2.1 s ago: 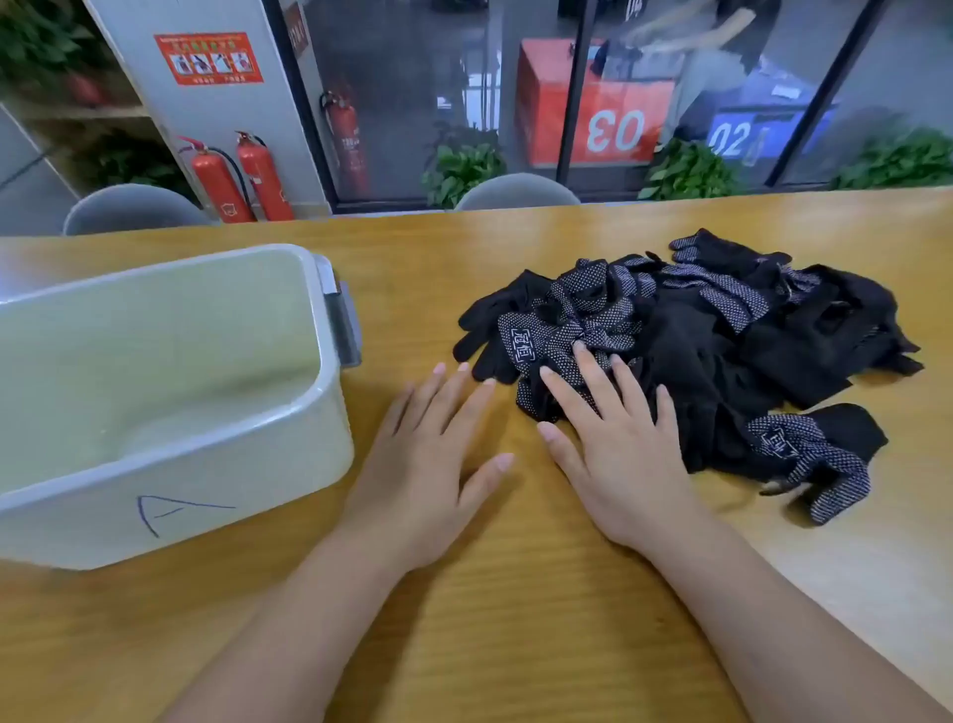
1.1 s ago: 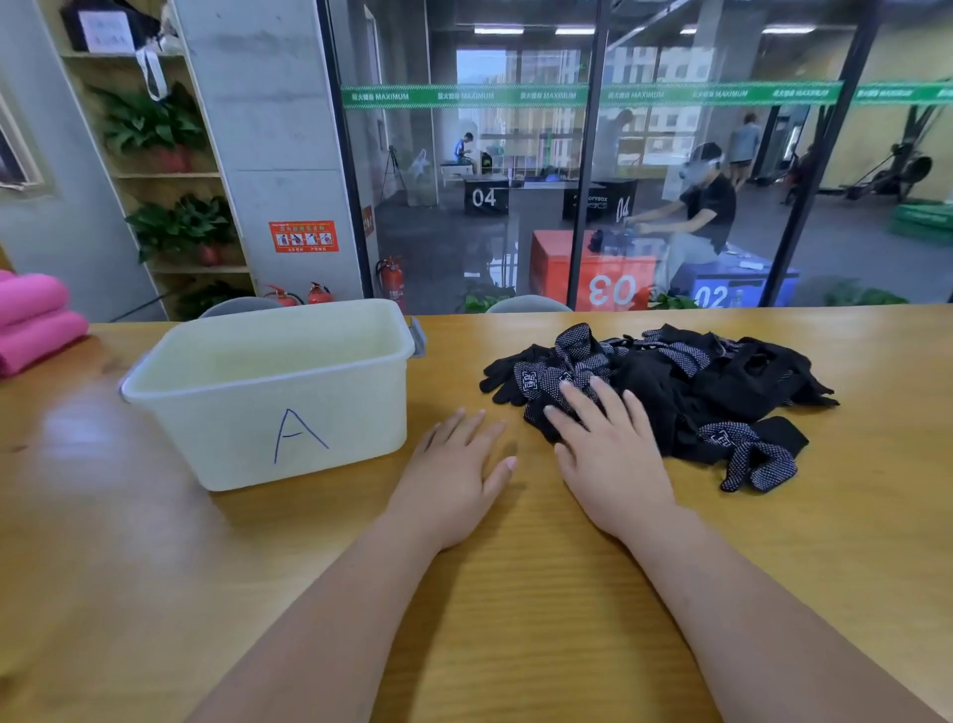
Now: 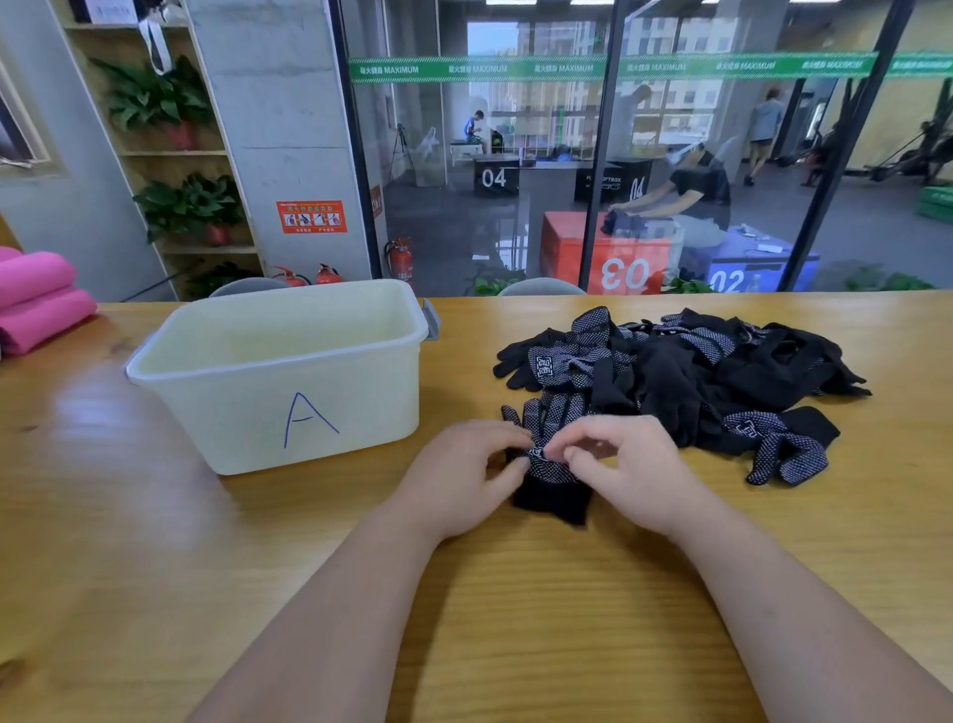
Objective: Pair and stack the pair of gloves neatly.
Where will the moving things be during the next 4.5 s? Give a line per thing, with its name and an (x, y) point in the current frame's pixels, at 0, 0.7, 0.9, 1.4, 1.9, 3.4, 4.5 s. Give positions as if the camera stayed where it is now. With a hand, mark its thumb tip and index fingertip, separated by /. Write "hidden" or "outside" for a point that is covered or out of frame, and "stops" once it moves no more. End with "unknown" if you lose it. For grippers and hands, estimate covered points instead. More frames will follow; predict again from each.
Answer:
black glove with white grip dots: (552, 459) (537, 466) (531, 464) (512, 459) (506, 468) (507, 466) (495, 432)
black glove with white grip dots: (610, 385) (610, 385) (604, 396) (596, 404) (568, 438) (612, 433) (576, 418)
left hand: (525, 461)/(533, 443) (530, 458)/(522, 416) (545, 495)/(532, 431) (531, 478)/(512, 423) (518, 443)/(511, 417) (496, 447)/(501, 420) (503, 441)/(501, 436)
right hand: (572, 453)/(551, 454) (573, 454)/(568, 436) (609, 437)/(608, 412) (584, 449)/(587, 448) (610, 429)/(589, 427) (621, 374)/(616, 355) (586, 445)/(565, 422)

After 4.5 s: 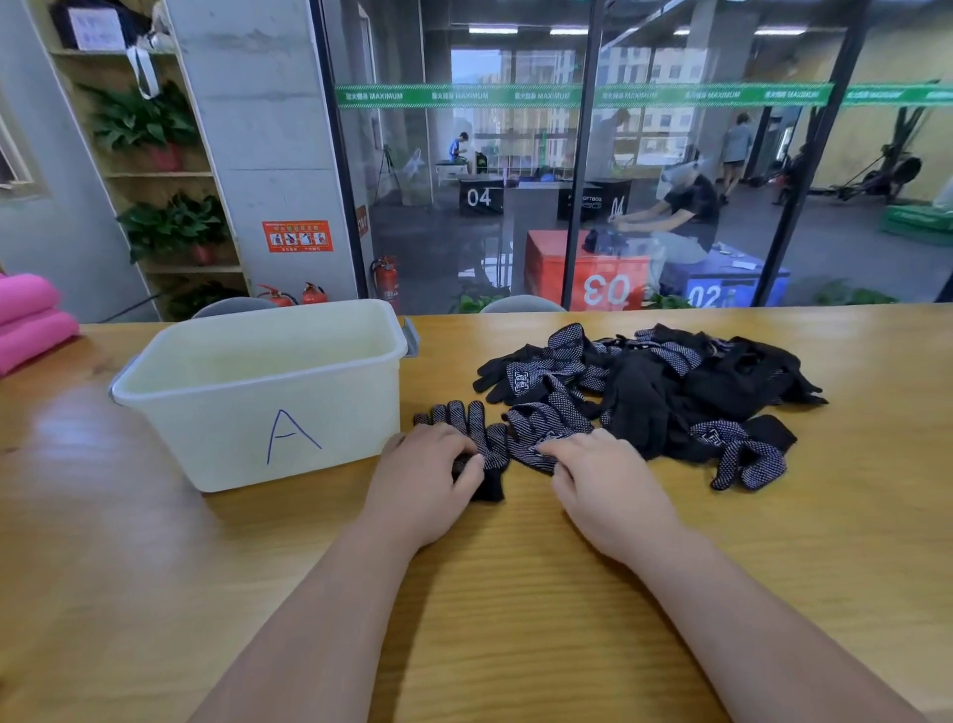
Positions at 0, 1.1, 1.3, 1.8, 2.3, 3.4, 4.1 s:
black glove with white grip dots: (469, 444) (460, 410) (460, 410) (460, 410) (460, 410) (460, 410) (471, 378)
black glove with white grip dots: (546, 429) (551, 432) (541, 435) (516, 435) (517, 431) (516, 464) (519, 471)
black glove with white grip dots: (637, 400) (639, 386) (631, 404) (568, 514) (560, 485) (598, 511) (586, 505)
left hand: (480, 453)/(479, 448) (529, 486)/(539, 459) (518, 475)/(523, 463) (501, 472)/(507, 459) (493, 460)/(500, 456) (496, 463)/(489, 459) (527, 443)/(517, 396)
right hand: (558, 455)/(539, 434) (626, 425)/(629, 399) (637, 411)/(624, 382) (615, 490)/(580, 475) (594, 442)/(593, 447) (608, 508)/(595, 509) (575, 467)/(571, 454)

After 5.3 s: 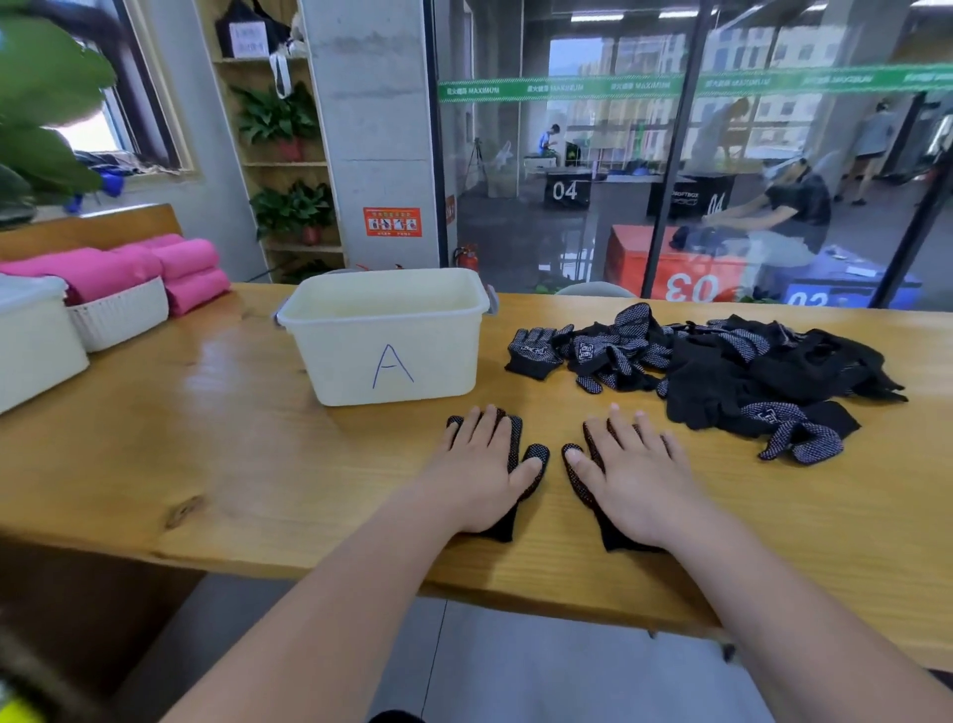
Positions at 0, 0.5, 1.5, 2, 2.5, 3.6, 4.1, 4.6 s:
black glove with white grip dots: (496, 474) (509, 459) (497, 459) (516, 457) (589, 486) (643, 358) (592, 445) (587, 445)
black glove with white grip dots: (608, 489) (609, 474) (614, 474) (610, 463) (623, 439) (598, 461) (565, 460) (580, 470)
left hand: (535, 456)/(505, 411) (539, 440)/(511, 400) (505, 476)/(502, 478) (516, 436)/(512, 445) (561, 443)/(559, 437) (575, 480)/(554, 437) (577, 479)/(550, 432) (580, 494)/(543, 412)
right hand: (572, 449)/(592, 412) (570, 439)/(599, 408) (615, 497)/(603, 492) (616, 481)/(603, 464) (632, 478)/(633, 477) (658, 296)/(645, 277) (607, 483)/(599, 468) (612, 448)/(610, 444)

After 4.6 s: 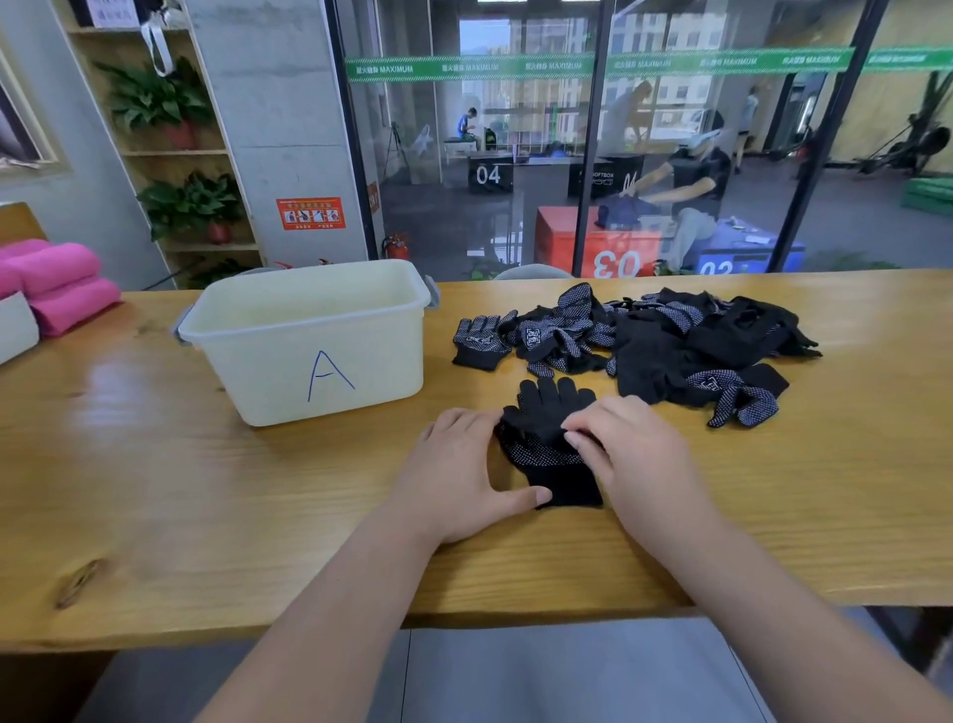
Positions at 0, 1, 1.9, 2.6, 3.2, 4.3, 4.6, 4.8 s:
left hand: (547, 489)/(500, 405) (548, 506)/(514, 423) (515, 441)/(488, 405) (525, 461)/(501, 420) (538, 496)/(528, 478) (523, 471)/(503, 446) (523, 465)/(523, 462) (532, 479)/(524, 459)
right hand: (575, 436)/(572, 432) (576, 472)/(564, 468) (498, 417)/(512, 383) (560, 447)/(557, 402) (558, 511)/(560, 488) (569, 475)/(582, 440) (573, 468)/(567, 462) (563, 476)/(564, 459)

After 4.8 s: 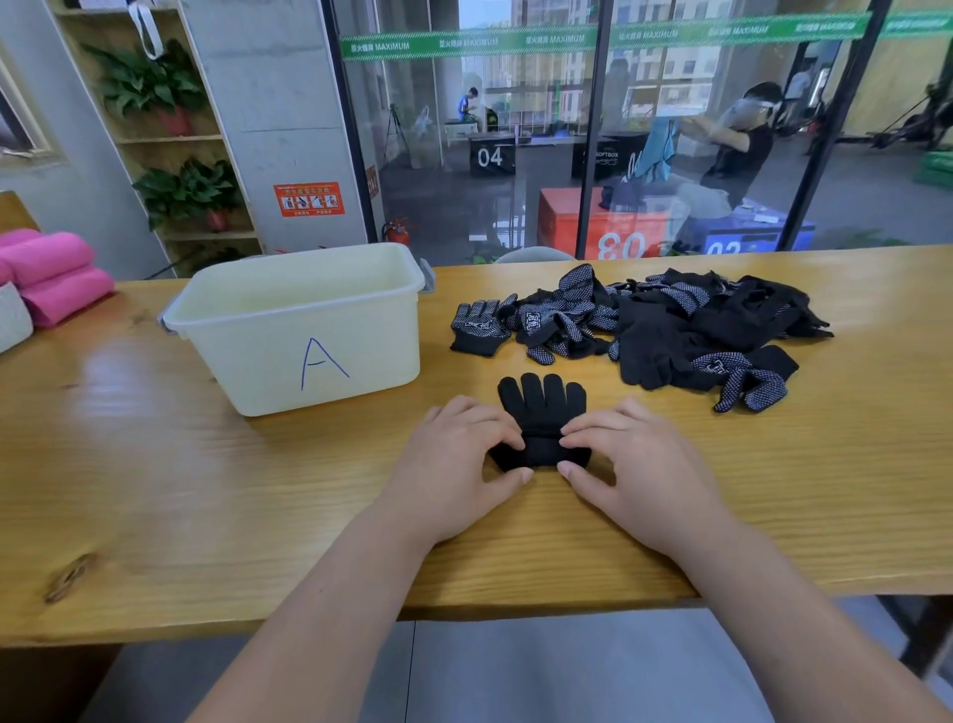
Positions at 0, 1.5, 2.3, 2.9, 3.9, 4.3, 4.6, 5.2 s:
black glove with white grip dots: (542, 428) (542, 432) (541, 435) (546, 440) (475, 456) (359, 455) (327, 441) (296, 417)
black glove with white grip dots: (542, 434) (542, 435) (541, 435) (546, 440) (475, 456) (359, 455) (327, 441) (296, 417)
left hand: (530, 467)/(523, 447) (526, 455)/(525, 421) (511, 429)/(514, 404) (511, 439)/(525, 411) (423, 433)/(414, 398) (294, 454)/(284, 409) (281, 438)/(282, 399) (225, 427)/(227, 395)
right hand: (563, 464)/(564, 446) (568, 455)/(559, 429) (584, 418)/(578, 399) (577, 428)/(566, 427) (477, 472)/(466, 416) (352, 471)/(350, 415) (313, 455)/(316, 403) (281, 427)/(289, 380)

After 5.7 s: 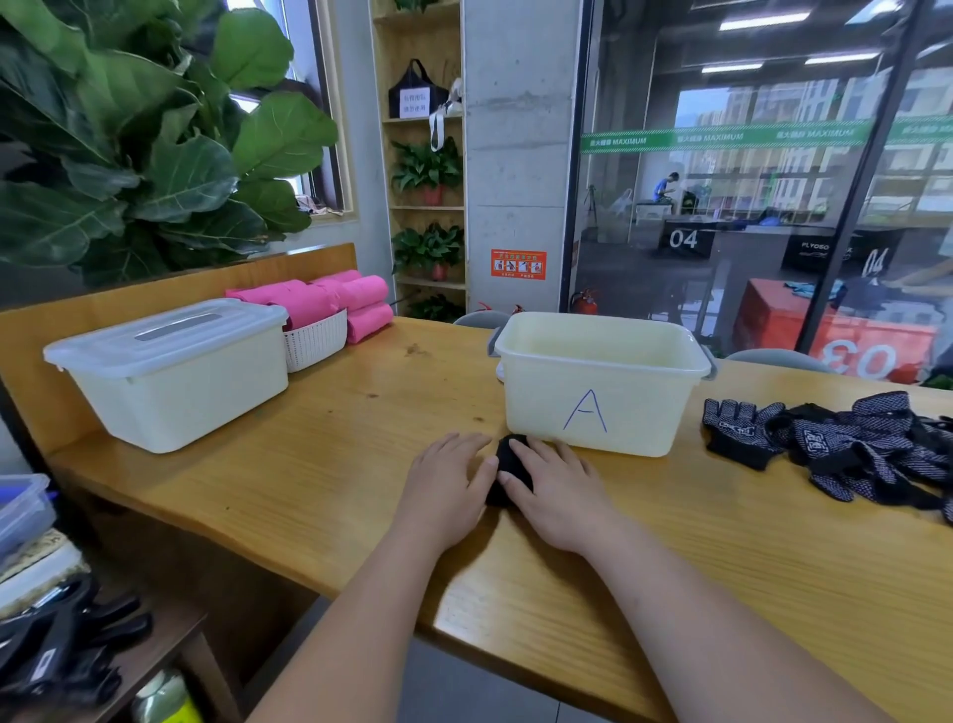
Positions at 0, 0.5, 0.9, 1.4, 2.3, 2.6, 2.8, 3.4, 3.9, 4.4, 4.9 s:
black glove with white grip dots: (743, 432) (743, 432) (743, 432) (743, 432) (746, 448) (744, 477) (737, 482) (747, 481) stops
black knit glove: outside outside outside outside outside outside outside outside outside (911, 522) (891, 541)
left hand: (488, 456)/(488, 433) (519, 473)/(508, 440) (671, 502)/(655, 460) (793, 527)/(762, 481) (798, 514)/(765, 487) (803, 531)/(779, 532) (804, 537)/(788, 496) (813, 543)/(801, 508) (810, 542)/(799, 509) (805, 533)/(793, 510) (798, 523)/(788, 495)
right hand: (504, 469)/(514, 434) (586, 492)/(592, 447) (713, 516)/(717, 467) (846, 535)/(848, 497) (858, 528)/(852, 496) (867, 535)/(861, 507) (846, 534)/(835, 496) (908, 540)/(919, 527) (930, 539)/(946, 539) (936, 530)/(922, 513) outside

